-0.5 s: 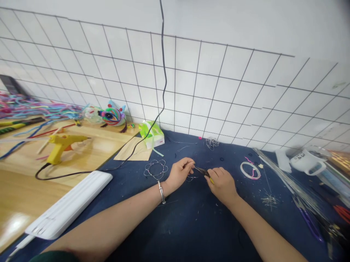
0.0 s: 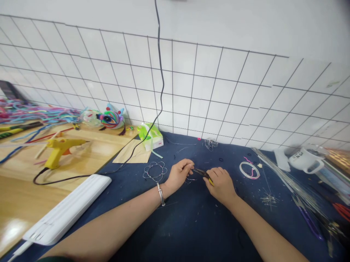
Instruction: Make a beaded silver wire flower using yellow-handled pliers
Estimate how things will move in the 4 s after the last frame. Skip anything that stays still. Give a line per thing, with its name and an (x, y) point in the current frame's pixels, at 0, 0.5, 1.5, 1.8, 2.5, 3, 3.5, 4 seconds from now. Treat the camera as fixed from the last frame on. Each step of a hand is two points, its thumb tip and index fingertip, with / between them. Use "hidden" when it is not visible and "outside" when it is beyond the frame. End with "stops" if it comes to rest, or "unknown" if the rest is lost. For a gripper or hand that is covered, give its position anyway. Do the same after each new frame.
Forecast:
right hand: (207, 178)/(207, 174) (207, 179)/(207, 175) (208, 178)/(208, 175) (208, 177)/(207, 176) (209, 178)/(207, 176) (209, 179)/(207, 176) (208, 180)/(205, 178) (206, 182)/(208, 188)

